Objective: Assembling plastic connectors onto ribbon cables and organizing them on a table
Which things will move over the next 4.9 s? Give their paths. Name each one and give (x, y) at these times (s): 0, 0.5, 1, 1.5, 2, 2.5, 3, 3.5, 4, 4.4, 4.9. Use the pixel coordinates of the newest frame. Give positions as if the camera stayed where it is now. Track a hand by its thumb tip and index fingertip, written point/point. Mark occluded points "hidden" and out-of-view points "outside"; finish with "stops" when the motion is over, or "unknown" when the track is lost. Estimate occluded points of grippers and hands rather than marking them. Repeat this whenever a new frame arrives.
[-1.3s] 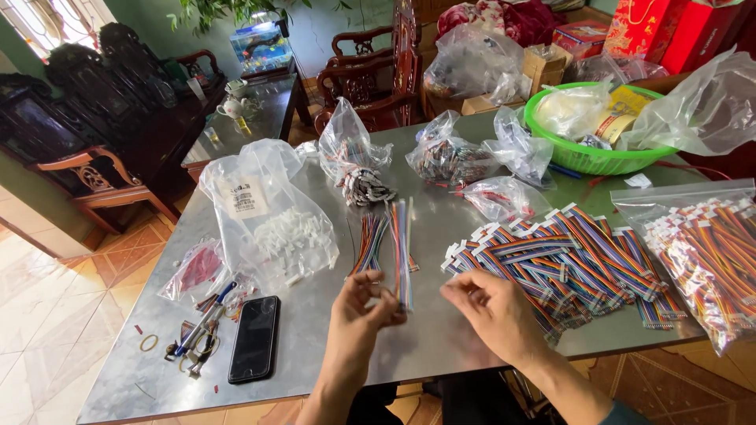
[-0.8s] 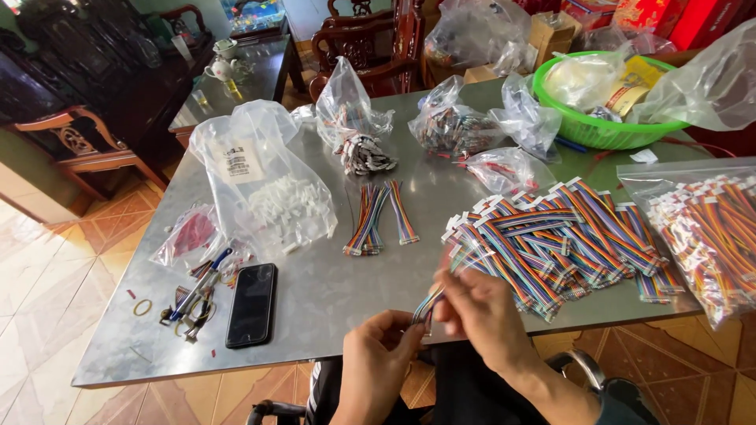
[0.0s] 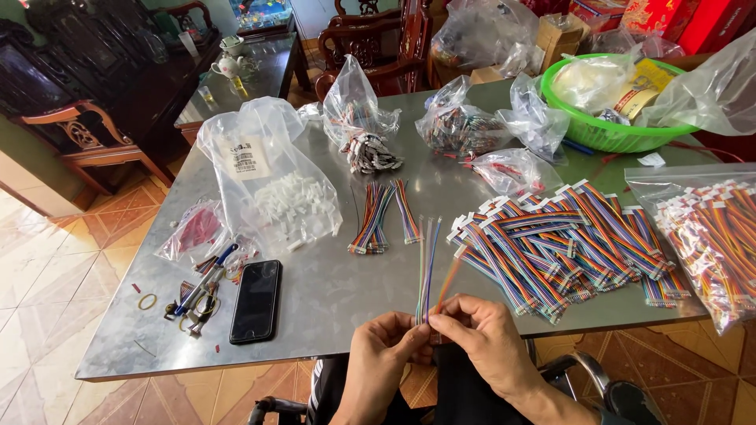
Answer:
multicolored ribbon cable: (428, 281) (423, 279) (442, 288) (444, 289) (459, 306) (464, 322) (453, 366) (465, 356) (470, 332) (470, 332) (434, 305)
small white plastic connector: (295, 246) (295, 246) (295, 246) (295, 246) (295, 246) (295, 246) (295, 246) (295, 246) (330, 263) (361, 278) (405, 300)
left hand: (427, 324)/(427, 332) (424, 323)/(425, 337) (436, 336)/(443, 335) (434, 331)/(439, 340) (452, 349)/(458, 357) (456, 369)/(449, 369) (441, 309)/(431, 318) (424, 295)/(419, 313) (310, 255)/(294, 237) (310, 249)/(306, 255) (409, 303)/(409, 299)
right hand: (430, 316)/(431, 328) (434, 311)/(430, 320) (428, 319)/(422, 317) (425, 321)/(430, 325) (455, 285)/(463, 291) (461, 285)/(469, 290) (433, 324)/(433, 328) (428, 311)/(436, 326) (434, 296)/(440, 308) (435, 296)/(442, 310) (431, 309)/(427, 320)

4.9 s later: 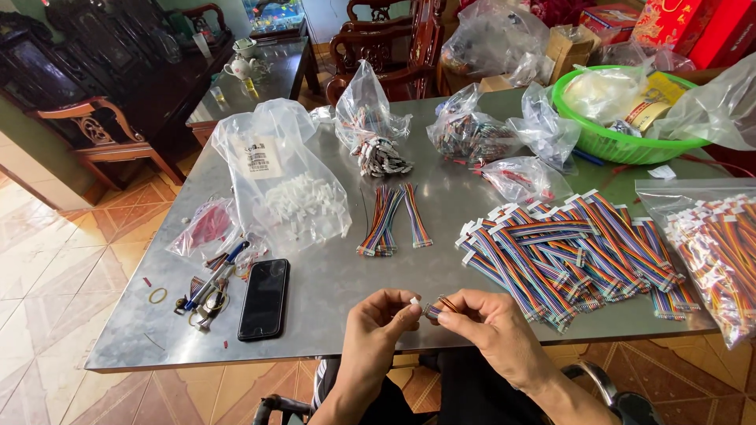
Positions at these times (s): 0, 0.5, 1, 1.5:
small white plastic connector: (415, 303) (421, 306) (425, 309) (429, 313)
right hand: (440, 314)/(435, 324) (438, 317)/(432, 326) (440, 318)/(441, 331) (440, 318)/(449, 337)

